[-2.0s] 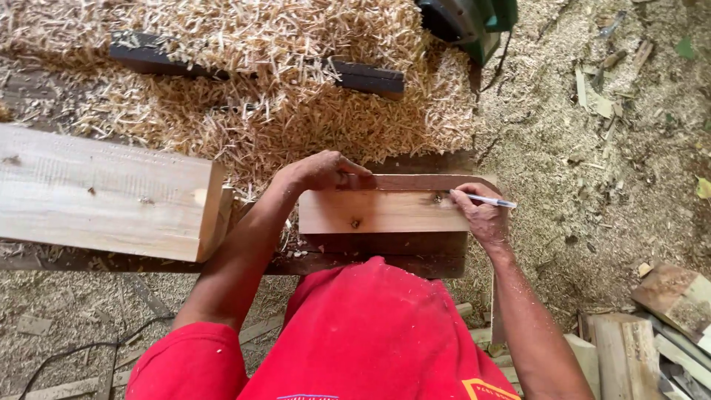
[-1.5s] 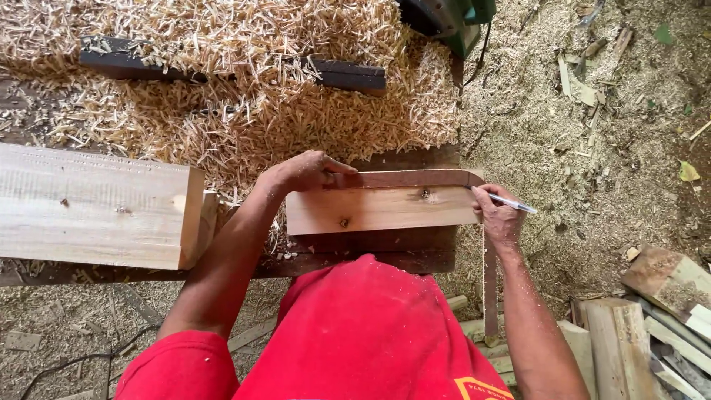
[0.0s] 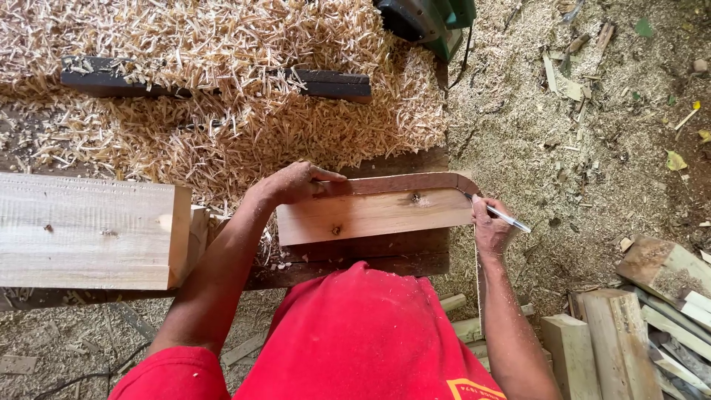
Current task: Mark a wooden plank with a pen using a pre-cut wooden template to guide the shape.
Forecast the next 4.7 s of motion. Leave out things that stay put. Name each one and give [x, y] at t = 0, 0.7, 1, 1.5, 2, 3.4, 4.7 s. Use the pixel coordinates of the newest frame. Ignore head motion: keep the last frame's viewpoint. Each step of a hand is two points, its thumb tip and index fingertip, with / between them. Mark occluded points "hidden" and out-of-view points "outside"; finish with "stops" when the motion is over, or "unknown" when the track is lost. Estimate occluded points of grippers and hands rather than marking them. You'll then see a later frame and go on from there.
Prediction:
white ballpoint pen: [501, 216] [513, 217] [498, 185] [474, 169] [475, 174] [474, 165] [496, 191]
curved L-shaped wooden template: [458, 181] [457, 185] [454, 183] [439, 174] [439, 169] [435, 168] [451, 178]
left hand: [319, 191]/[345, 180] [316, 190]/[342, 180] [310, 188]/[339, 180] [306, 184]/[338, 174] [319, 177]/[342, 169] [413, 184]/[424, 164] [410, 190]/[425, 172]
right hand: [477, 198]/[478, 200] [487, 195]/[486, 195] [477, 174]/[477, 173] [451, 165]/[450, 167] [450, 167]/[448, 168] [448, 162]/[447, 165] [472, 181]/[468, 182]

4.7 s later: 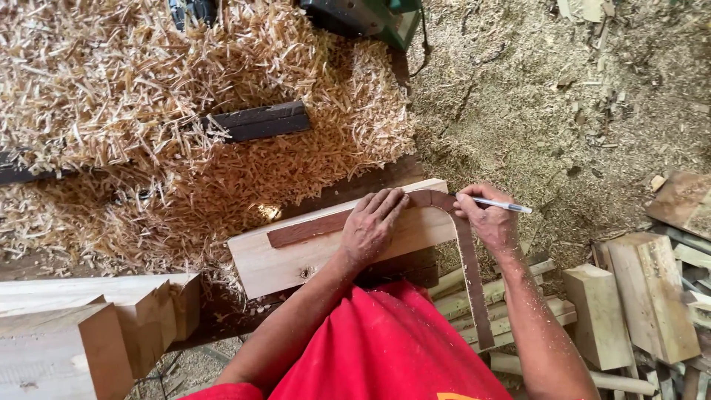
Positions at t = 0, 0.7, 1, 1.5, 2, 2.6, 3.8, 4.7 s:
white ballpoint pen: [492, 203] [494, 205] [515, 203] [473, 236] [466, 252] [467, 242] stops
curved L-shaped wooden template: [435, 199] [439, 201] [447, 204] [442, 228] [434, 243] [426, 245] [429, 246] [434, 239]
left hand: [392, 220]/[405, 196] [391, 219]/[404, 196] [391, 221]/[403, 198] [376, 255]/[390, 233] [280, 279]/[271, 263] [278, 285]/[274, 266] [279, 284]/[273, 265] [282, 279]/[271, 261]
right hand: [462, 194]/[459, 194] [463, 195]/[461, 193] [490, 193]/[482, 196] [463, 244]/[460, 239] [453, 256]/[451, 245] [460, 223]/[448, 220] [456, 226]/[454, 218] [456, 247]/[452, 251]

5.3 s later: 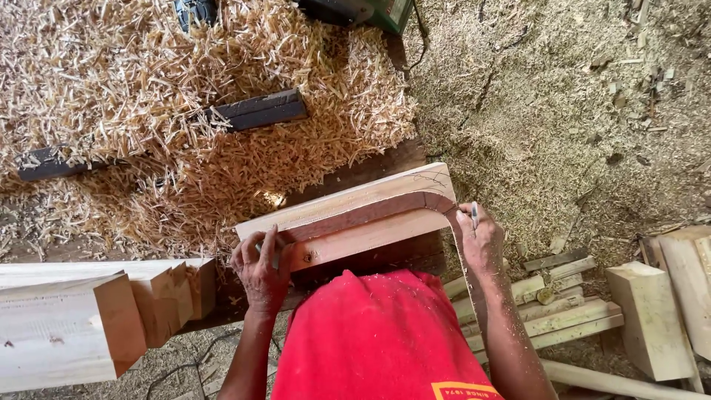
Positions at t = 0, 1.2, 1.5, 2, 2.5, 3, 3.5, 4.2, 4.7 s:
white ballpoint pen: [474, 214] [504, 217] [489, 223] [490, 223] [489, 221] [489, 222] [493, 226] [482, 219] [484, 210]
curved L-shaped wooden template: [439, 202] [445, 202] [441, 208] [444, 208] [443, 207] [444, 209] [450, 213] [446, 211] [446, 206]
right hand: [463, 213]/[461, 211] [479, 214]/[479, 209] [474, 220]/[472, 218] [471, 220]/[470, 216] [469, 219]/[469, 218] [469, 220]/[467, 216] [475, 225]/[469, 218] [467, 216]/[460, 207] [466, 212]/[461, 203]

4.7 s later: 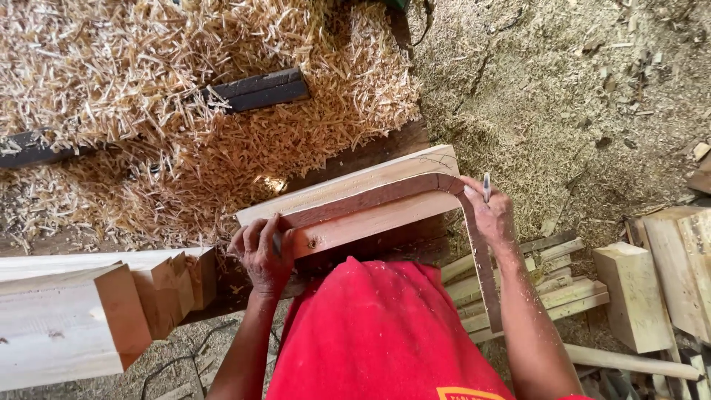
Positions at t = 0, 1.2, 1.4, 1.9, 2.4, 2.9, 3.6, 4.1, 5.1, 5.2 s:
white ballpoint pen: [487, 188] [491, 209] [493, 210] [491, 207] [490, 207] [497, 227] [502, 212] [515, 201] [521, 175] [523, 177]
curved L-shaped wooden template: [450, 183] [447, 203] [448, 205] [447, 203] [445, 203] [441, 198] [448, 192] [457, 180] [450, 157] [454, 162]
left hand: [291, 230]/[277, 217] [319, 258]/[282, 239] [323, 250]/[283, 235] [327, 252]/[281, 235] [323, 247]/[279, 232] [315, 243]/[272, 229] [315, 238]/[272, 224] [316, 237]/[273, 224] unknown
right hand: [469, 190]/[463, 181] [473, 217]/[469, 206] [474, 213]/[470, 202] [470, 211]/[467, 202] [471, 211]/[467, 202] [482, 220]/[472, 212] [481, 213]/[466, 211] [494, 198]/[479, 189] [498, 171]/[477, 170] [499, 172]/[478, 171]

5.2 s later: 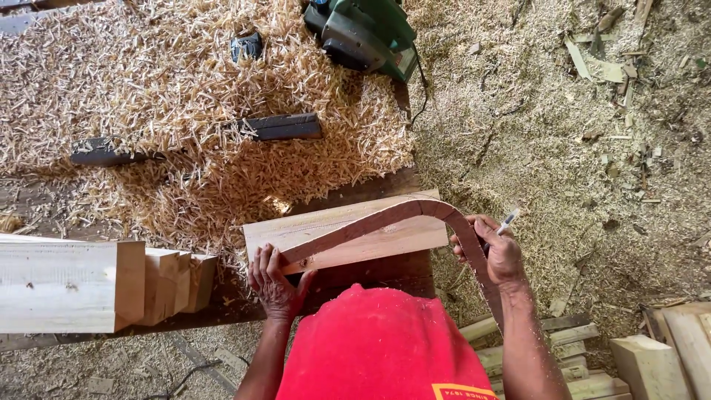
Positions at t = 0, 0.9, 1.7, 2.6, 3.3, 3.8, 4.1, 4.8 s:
white ballpoint pen: [503, 227] [510, 233] [617, 186] [541, 266] [458, 218] [462, 216] [511, 222] [472, 187]
curved L-shaped wooden template: [440, 209] [445, 222] [591, 147] [438, 217] [439, 218] [438, 228] [468, 216] [432, 195]
short knotted wooden plank: [345, 229] [345, 229] [345, 229] [345, 229] [345, 229] [345, 229] [340, 231] [360, 234]
left hand: [315, 269]/[275, 249] [315, 267]/[274, 250] [295, 243]/[255, 215] [322, 244]/[332, 229] [339, 246]/[341, 226] [324, 265]/[313, 239] [289, 265]/[241, 232] [263, 238]/[240, 224]
right hand: [481, 221]/[464, 220] [483, 227]/[466, 228] [628, 157]/[605, 159] [538, 246]/[517, 244] [449, 222]/[450, 223] [448, 225]/[445, 222] [482, 223]/[475, 223] [458, 199]/[451, 205]

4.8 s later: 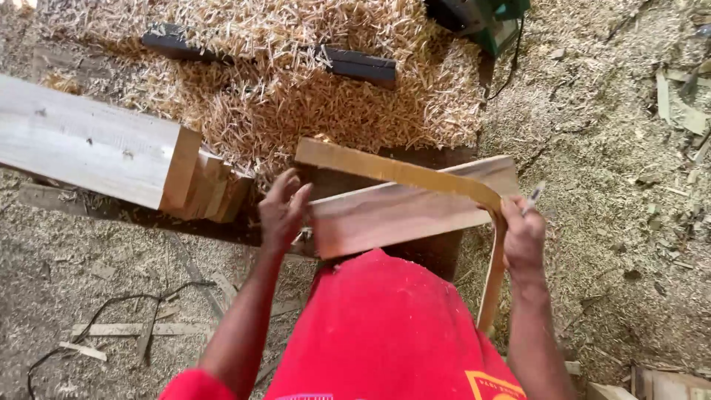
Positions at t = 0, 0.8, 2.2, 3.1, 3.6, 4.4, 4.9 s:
white ballpoint pen: [532, 200] [529, 231] [517, 246] [522, 231] [527, 233] [530, 227] [533, 238]
curved L-shaped wooden template: [487, 197] [499, 230] [489, 250] [493, 238] [496, 229] [497, 213] [500, 224]
left hand: [308, 189]/[289, 169] [343, 234]/[340, 170] [344, 229]/[343, 212] [344, 230]/[344, 212] [346, 213]/[347, 197] [351, 198]/[349, 178] [349, 204]/[349, 184]
right hand: [514, 208]/[503, 212] [508, 226]/[503, 228] [495, 251]/[494, 249] [498, 241]/[498, 239] [509, 236]/[505, 232] [512, 227]/[509, 219] [509, 242]/[508, 235]

